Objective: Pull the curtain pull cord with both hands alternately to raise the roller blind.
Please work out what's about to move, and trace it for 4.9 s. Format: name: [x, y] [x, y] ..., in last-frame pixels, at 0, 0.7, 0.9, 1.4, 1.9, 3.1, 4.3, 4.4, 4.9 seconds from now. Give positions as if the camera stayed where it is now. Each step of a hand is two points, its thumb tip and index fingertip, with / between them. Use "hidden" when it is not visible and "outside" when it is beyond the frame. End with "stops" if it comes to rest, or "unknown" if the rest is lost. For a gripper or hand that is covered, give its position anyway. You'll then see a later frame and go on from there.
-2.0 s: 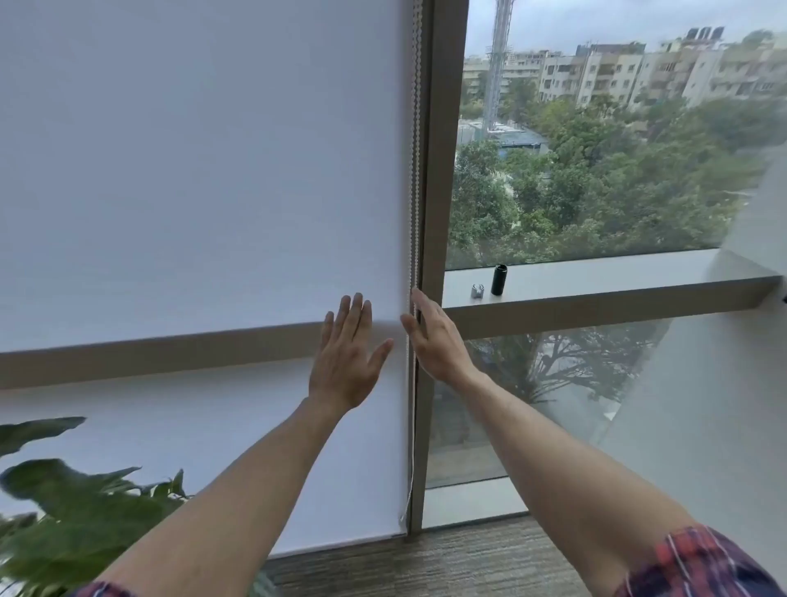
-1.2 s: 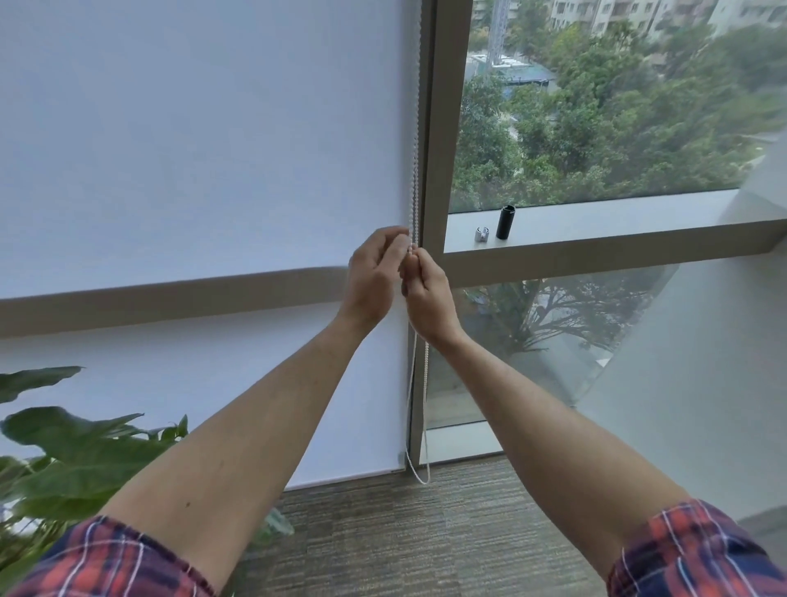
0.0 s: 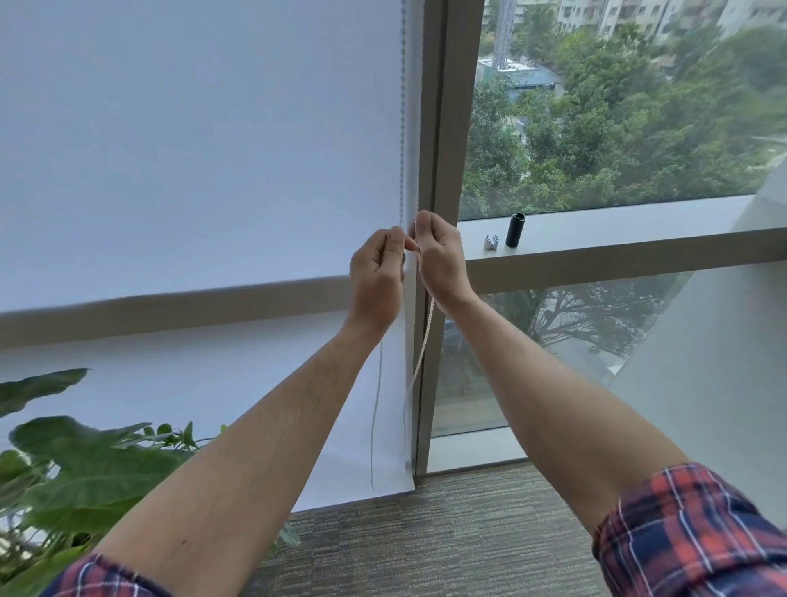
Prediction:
white beaded pull cord: [409, 246] [421, 274] [432, 283] [428, 284] [419, 303] [428, 291] [433, 279] [432, 285] [427, 282]
wide white roller blind: [207, 255] [216, 261] [218, 264] [220, 264] [207, 267] [203, 274] [210, 262] [209, 262] [208, 256]
left hand: [391, 232]/[412, 251] [408, 231]/[405, 247] [425, 237]/[431, 250] [428, 248]/[448, 275] [419, 327]/[432, 352] [426, 253]/[461, 277] [429, 365]/[446, 394] [418, 360]/[441, 377] [422, 240]/[459, 268]
right hand: [419, 219]/[410, 242] [418, 293]/[409, 312] [425, 328]/[424, 355] [420, 352]/[421, 378] [437, 351]/[418, 357] [420, 351]/[417, 389] [433, 272]/[429, 313] [429, 282]/[424, 326] [421, 334]/[425, 370]

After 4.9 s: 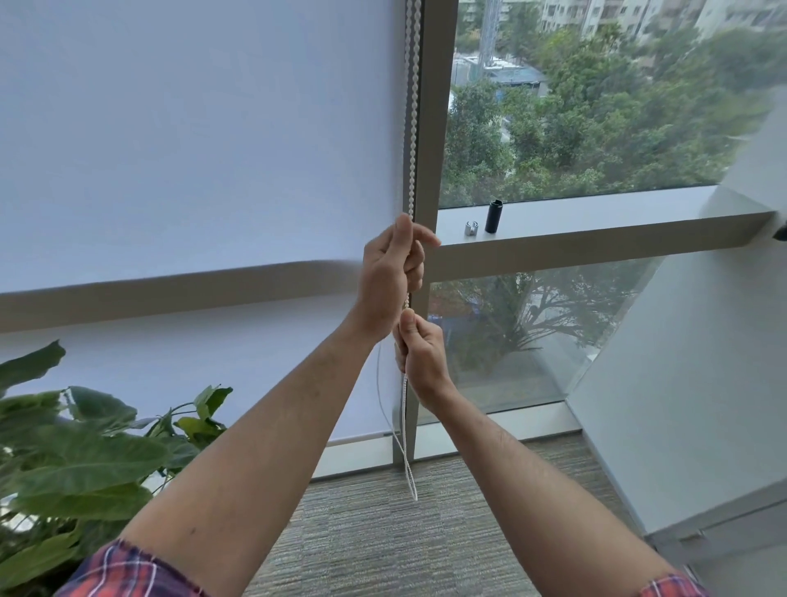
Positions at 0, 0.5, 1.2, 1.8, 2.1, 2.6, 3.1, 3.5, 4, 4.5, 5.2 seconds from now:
wide white roller blind: [200, 228] [196, 226] [197, 216] [193, 210] [194, 202] [185, 203] [180, 202] [183, 191] [181, 188] [183, 176] [175, 163]
left hand: [401, 218]/[436, 244] [402, 258]/[415, 294] [407, 336]/[416, 369] [398, 196]/[432, 220] [401, 213]/[422, 245] [405, 303]/[422, 332] [399, 305]/[434, 330] [372, 231]/[419, 254] [401, 222]/[414, 257] [405, 303]/[417, 332] [369, 242]/[399, 237]
right hand: [403, 309]/[406, 342] [423, 302]/[396, 320] [406, 253]/[397, 291] [401, 305]/[398, 339] [408, 307]/[390, 338] [416, 159]/[370, 178] [413, 192]/[400, 239] [399, 265]/[395, 305] [394, 307]/[391, 340] [412, 179]/[376, 201] [393, 274]/[387, 303]

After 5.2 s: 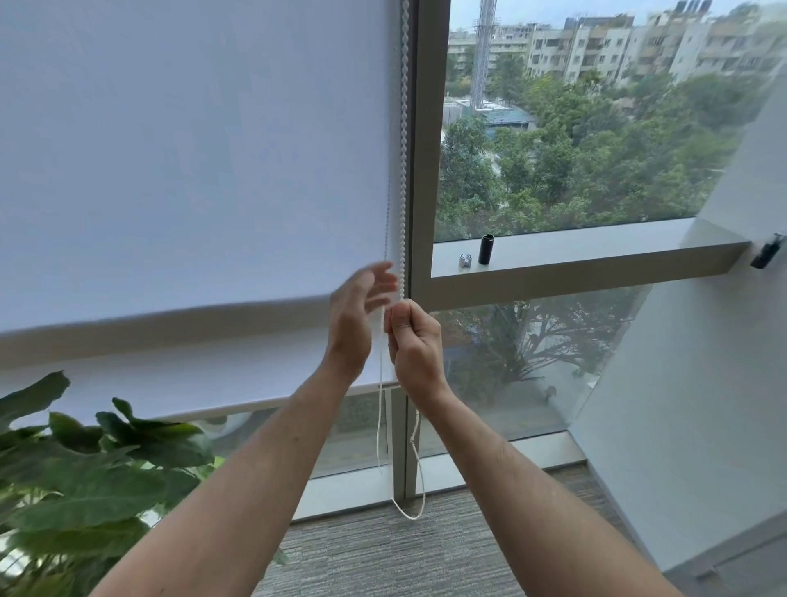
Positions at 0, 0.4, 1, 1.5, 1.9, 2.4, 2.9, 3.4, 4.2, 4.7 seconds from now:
white beaded pull cord: [403, 289] [401, 280] [403, 284] [407, 262] [412, 264] [407, 267] [405, 267] [411, 218] [409, 175] [411, 148]
wide white roller blind: [198, 208] [195, 195] [201, 181] [200, 173] [198, 162] [195, 148] [167, 118] [152, 66] outside outside
left hand: [370, 275]/[397, 270] [398, 219]/[418, 253] [405, 306]/[421, 331] [374, 300]/[415, 316] [410, 213]/[437, 229] [407, 278]/[426, 298] [404, 292]/[422, 318] [357, 181]/[396, 199] [410, 196]/[429, 219] [397, 202]/[431, 239]
right hand: [392, 304]/[387, 331] [397, 348]/[392, 377] [408, 200]/[375, 219] [401, 265]/[391, 296] [397, 342]/[395, 370] [432, 285]/[390, 298] [408, 136]/[387, 170] [393, 235]/[383, 267] [444, 130]/[398, 148] outside/[387, 49]

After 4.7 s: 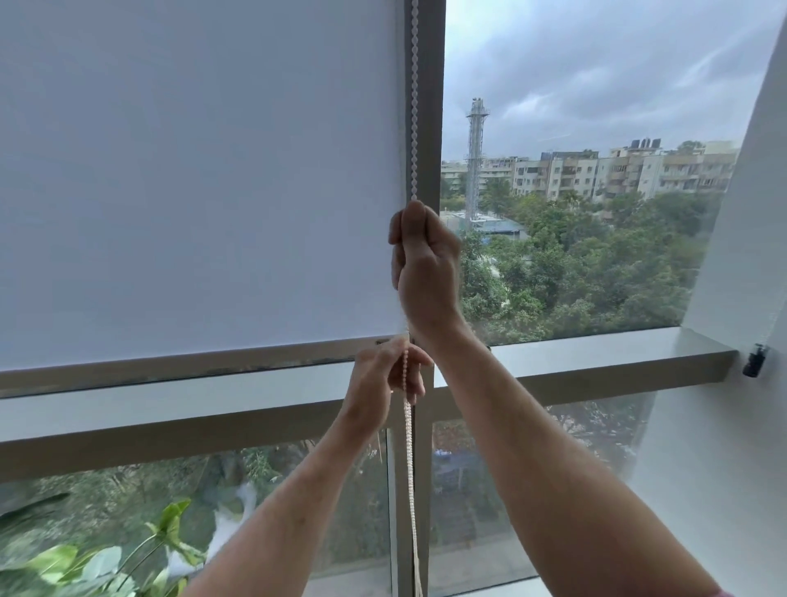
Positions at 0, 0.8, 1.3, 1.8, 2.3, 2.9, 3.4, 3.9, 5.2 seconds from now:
white beaded pull cord: [409, 302] [413, 274] [406, 267] [401, 220] [415, 183] [399, 189] [396, 116] [407, 105] [409, 70]
wide white roller blind: [202, 187] [205, 128] [176, 73] [154, 1] outside outside outside outside outside
left hand: [400, 334]/[429, 366] [392, 223]/[412, 257] [408, 305]/[419, 341] [373, 170]/[408, 191] [400, 113]/[430, 150] [403, 212]/[426, 246] [370, 47]/[415, 75] [396, 39]/[429, 68] outside
right hand: [412, 204]/[392, 240] [433, 286]/[392, 305] [402, 144]/[378, 162] [390, 249]/[381, 284] [413, 258]/[380, 293] [393, 20]/[364, 51] [382, 139]/[368, 179] [436, 140]/[385, 172] [395, 131]/[381, 175]

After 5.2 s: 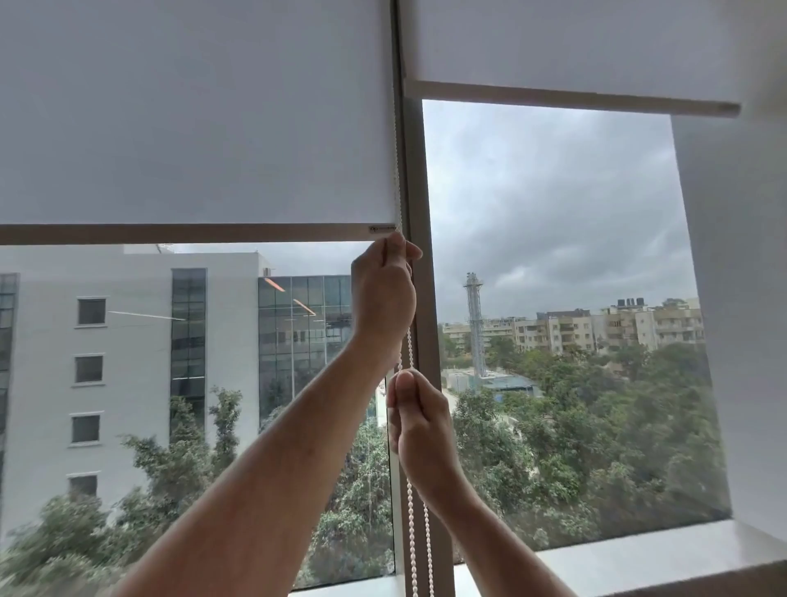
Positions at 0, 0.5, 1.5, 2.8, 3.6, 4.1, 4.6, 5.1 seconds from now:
white beaded pull cord: [407, 338] [400, 291] [399, 261] [405, 224] [413, 148] [409, 173] [401, 121] [412, 148]
wide white roller blind: [197, 121] [171, 77] [161, 17] outside outside outside outside outside
left hand: [394, 238]/[421, 258] [398, 318]/[426, 339] [387, 160]/[417, 185] [351, 178]/[393, 215] [415, 133]/[442, 170] [415, 189]/[443, 234] [349, 66]/[396, 117] [392, 67]/[430, 69]
right hand: [399, 375]/[388, 412] [424, 225]/[384, 244] [392, 291]/[382, 325] [400, 134]/[370, 138] [453, 160]/[401, 193] [406, 89]/[383, 58] [394, 81]/[358, 81] [390, 186]/[376, 224]

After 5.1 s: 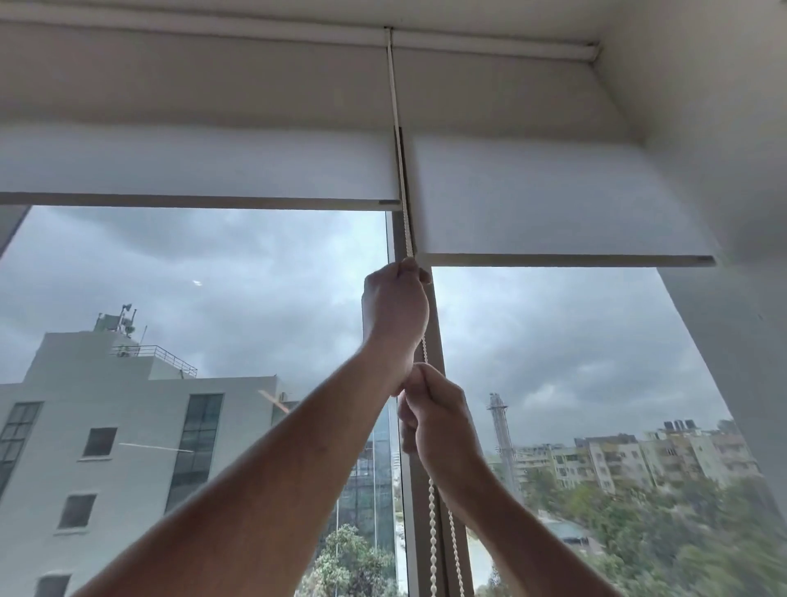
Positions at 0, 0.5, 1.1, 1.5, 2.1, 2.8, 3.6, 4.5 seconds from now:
white beaded pull cord: [423, 338] [413, 313] [413, 337] [410, 327] [418, 306] [416, 317] [420, 317] [433, 591]
wide white roller blind: [197, 117] [187, 113] [195, 111] [196, 100] [187, 98] [188, 92] [219, 112] hidden
left hand: [405, 279]/[434, 284] [413, 332]/[443, 356] [379, 326]/[418, 367] [404, 263]/[425, 275] [413, 318]/[447, 335] [378, 319]/[417, 345] [408, 281]/[430, 288] [440, 562]/[444, 560]
right hand: [406, 368]/[394, 406] [426, 247]/[398, 274] [415, 294]/[390, 279] [403, 355]/[388, 379] [432, 255]/[399, 279] [417, 283]/[398, 284] [418, 320]/[405, 355] outside

